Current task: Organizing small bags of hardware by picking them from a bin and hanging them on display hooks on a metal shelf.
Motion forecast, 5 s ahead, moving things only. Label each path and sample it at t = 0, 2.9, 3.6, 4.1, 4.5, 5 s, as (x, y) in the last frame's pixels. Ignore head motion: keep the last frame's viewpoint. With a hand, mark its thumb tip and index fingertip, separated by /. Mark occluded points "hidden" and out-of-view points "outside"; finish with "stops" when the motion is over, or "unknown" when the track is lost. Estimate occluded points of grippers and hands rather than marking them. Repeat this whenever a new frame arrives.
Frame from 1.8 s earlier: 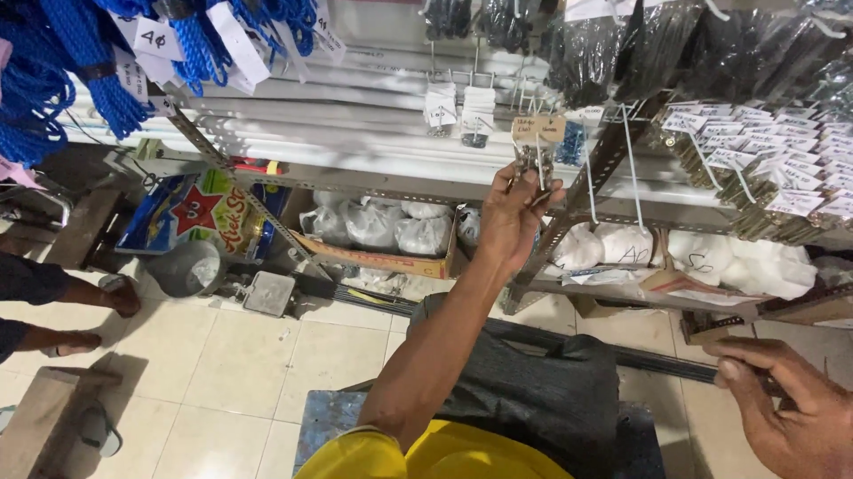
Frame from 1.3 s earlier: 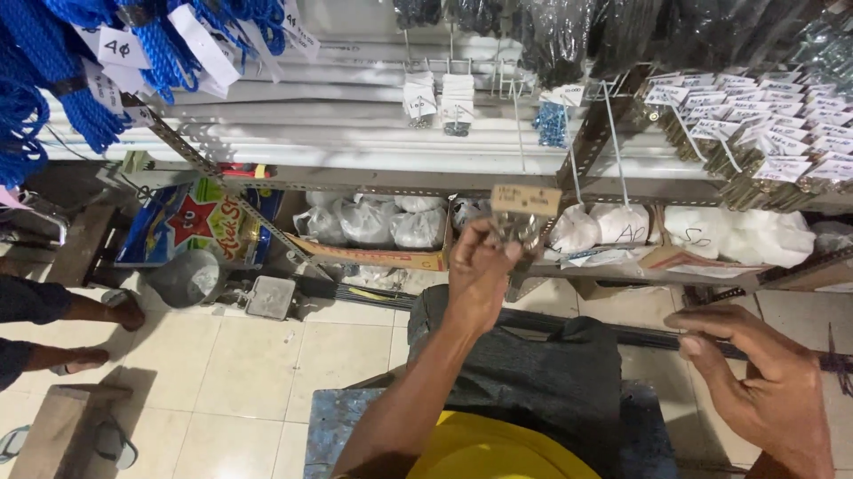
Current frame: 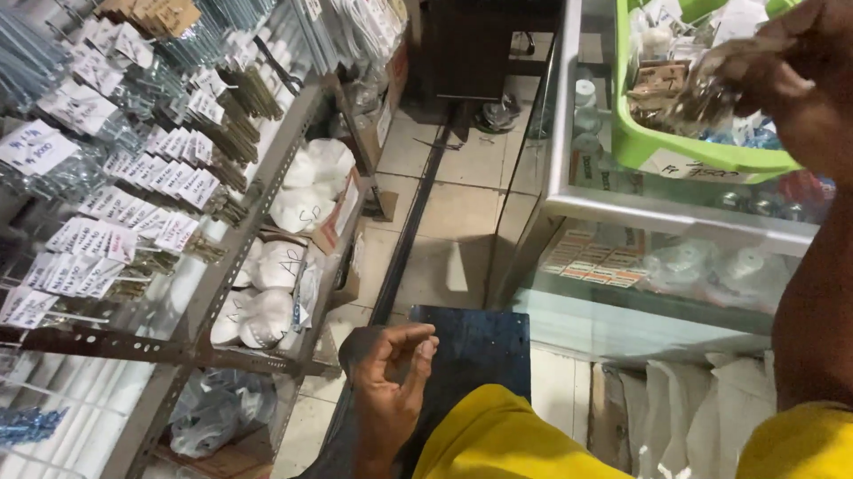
hardware bag with brown cardboard label: (701, 96) hidden hidden hidden hidden (655, 78)
blue screw bag with white label: (32, 424) (23, 421) (140, 462) (132, 465) outside (366, 387)
left hand: (428, 345)/(431, 332) (78, 430)/(42, 432) outside outside outside (382, 429)/(359, 393)
right hand: (725, 62)/(724, 69) (438, 211)/(437, 200) (387, 273)/(378, 270) (369, 305)/(363, 300) (356, 341)/(339, 337) (380, 404)/(356, 374)

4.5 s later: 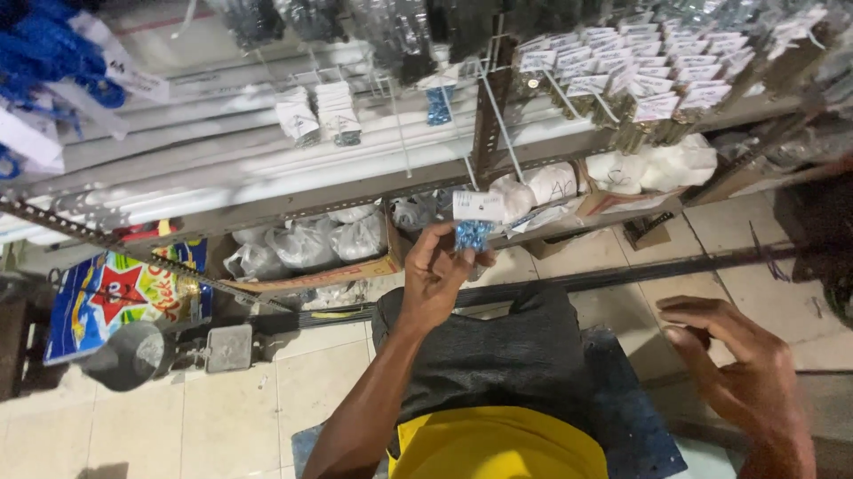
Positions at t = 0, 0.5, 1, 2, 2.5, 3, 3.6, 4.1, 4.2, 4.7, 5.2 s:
blue screw bag with white label: (475, 222) (650, 376) outside outside hidden hidden hidden hidden hidden hidden hidden
blue screw bag with white label: (439, 98) (439, 98) (439, 98) (439, 98) (439, 98) (439, 98) (458, 110) (466, 151) (469, 157) (482, 205) (483, 226)
left hand: (472, 255)/(470, 230) (604, 404)/(604, 358) (671, 446)/(676, 427) (643, 428)/(641, 422) (624, 391)/(625, 380) (460, 154)/(435, 148) (467, 130)/(456, 118) (476, 170)/(468, 158) (477, 178)/(469, 167) (487, 225)/(477, 208) (491, 251)/(480, 231)
right hand: (669, 336)/(659, 315) (705, 422)/(678, 366) outside outside unknown

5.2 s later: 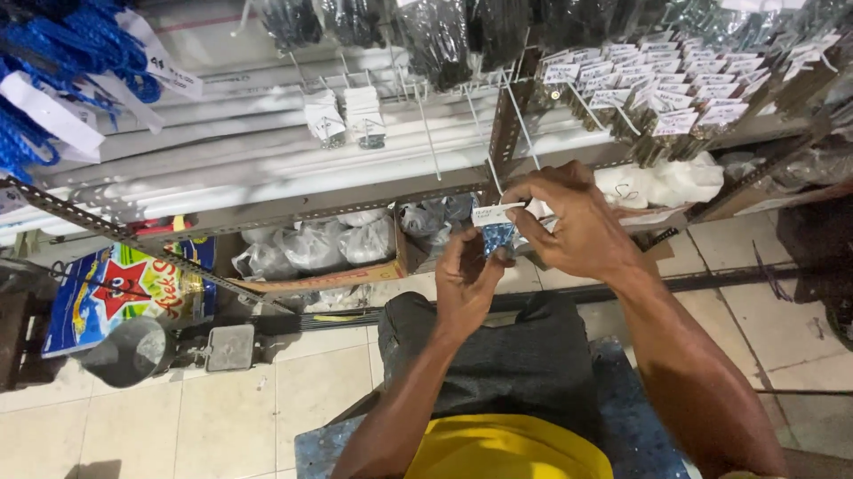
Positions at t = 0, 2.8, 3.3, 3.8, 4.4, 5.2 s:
hardware bag with brown cardboard label: hidden hidden hidden (719, 383) (515, 224) (500, 196)
left hand: (503, 252)/(492, 232) (595, 385)/(593, 380) (599, 378)/(599, 379) (635, 361)/(636, 335) (507, 212)/(516, 224) (489, 190)/(488, 206)

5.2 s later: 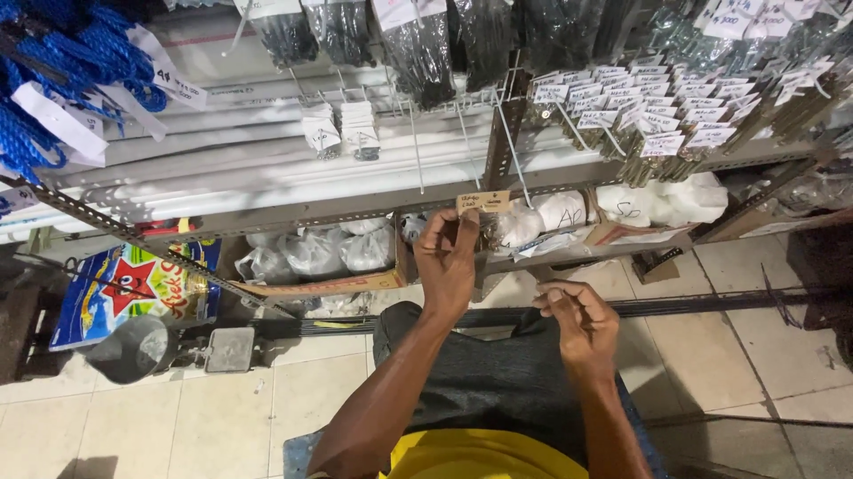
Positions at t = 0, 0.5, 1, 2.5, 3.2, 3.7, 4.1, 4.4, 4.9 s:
hardware bag with brown cardboard label: (485, 217) (467, 151) (465, 113) (454, 116) stops
blue screw bag with white label: hidden hidden hidden outside hidden hidden hidden (598, 359) (473, 275)
left hand: (470, 212)/(469, 226) (457, 153)/(457, 166) (451, 113)/(449, 119) (494, 351)/(493, 355) (515, 357)/(515, 364) (561, 373)/(559, 379) (666, 453)/(696, 380) (598, 354)/(598, 353) (463, 275)/(467, 284)
right hand: (553, 292)/(542, 288) (576, 326)/(562, 326) (593, 355)/(581, 364) outside unknown

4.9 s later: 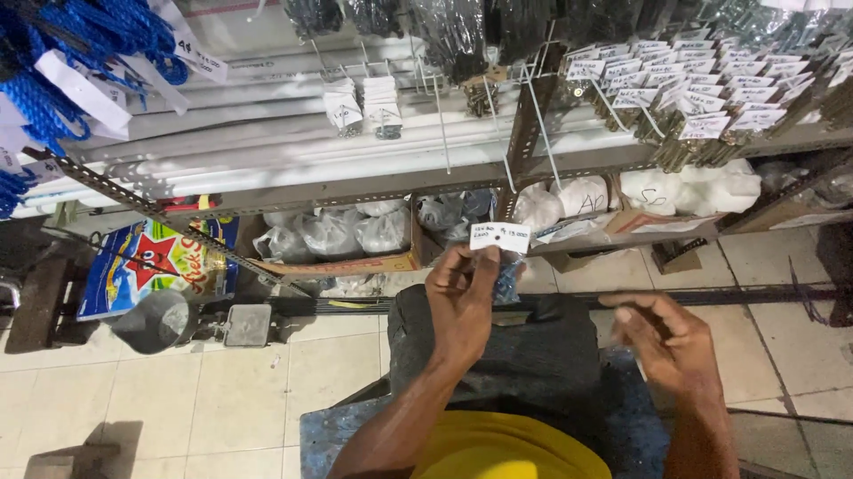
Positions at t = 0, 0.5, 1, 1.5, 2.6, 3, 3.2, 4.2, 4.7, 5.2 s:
blue screw bag with white label: (501, 258) (455, 194) (452, 174) (446, 119) (428, 103) stops
hardware bag with brown cardboard label: hidden hidden hidden hidden hidden hidden hidden outside outside (728, 417)
left hand: (493, 257)/(497, 267) (444, 192)/(449, 217) (442, 165)/(443, 195) (433, 105)/(437, 130) (441, 214)/(446, 210) (565, 325)/(564, 328) (614, 400)/(614, 404) (580, 382)/(577, 382) (603, 404)/(599, 402) (662, 414)/(685, 361)
right hand: (623, 317)/(609, 307) (626, 335)/(609, 334) (618, 336)/(604, 341) (614, 344)/(602, 350) (632, 356)/(622, 364) (801, 469)/(794, 449) outside outside unknown

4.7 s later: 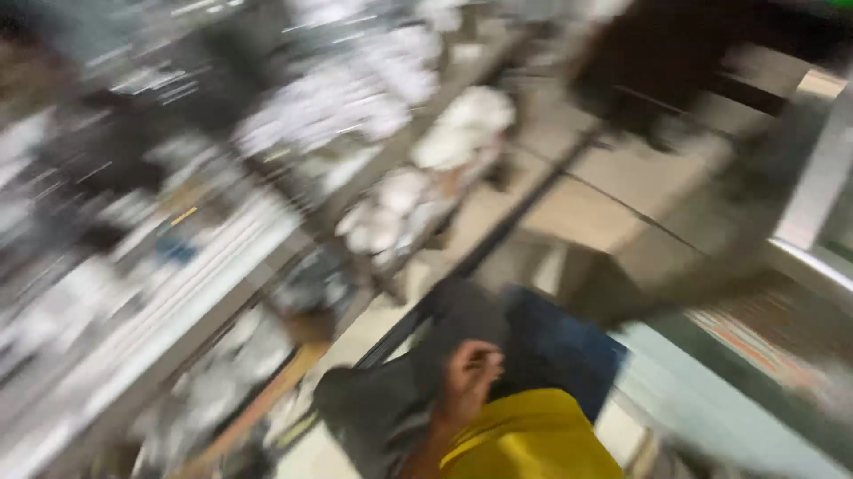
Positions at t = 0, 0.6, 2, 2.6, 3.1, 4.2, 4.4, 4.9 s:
hardware bag with brown cardboard label: (839, 271) (533, 322) (317, 304) (307, 266) (312, 262) (230, 189) (216, 185) (226, 189)
left hand: (496, 356)/(496, 353) (476, 375)/(472, 314) (305, 310)/(313, 308) (296, 268)/(306, 277) (300, 263)/(308, 259) (223, 196)/(234, 197) (209, 194)/(224, 195) (224, 191)/(233, 208)

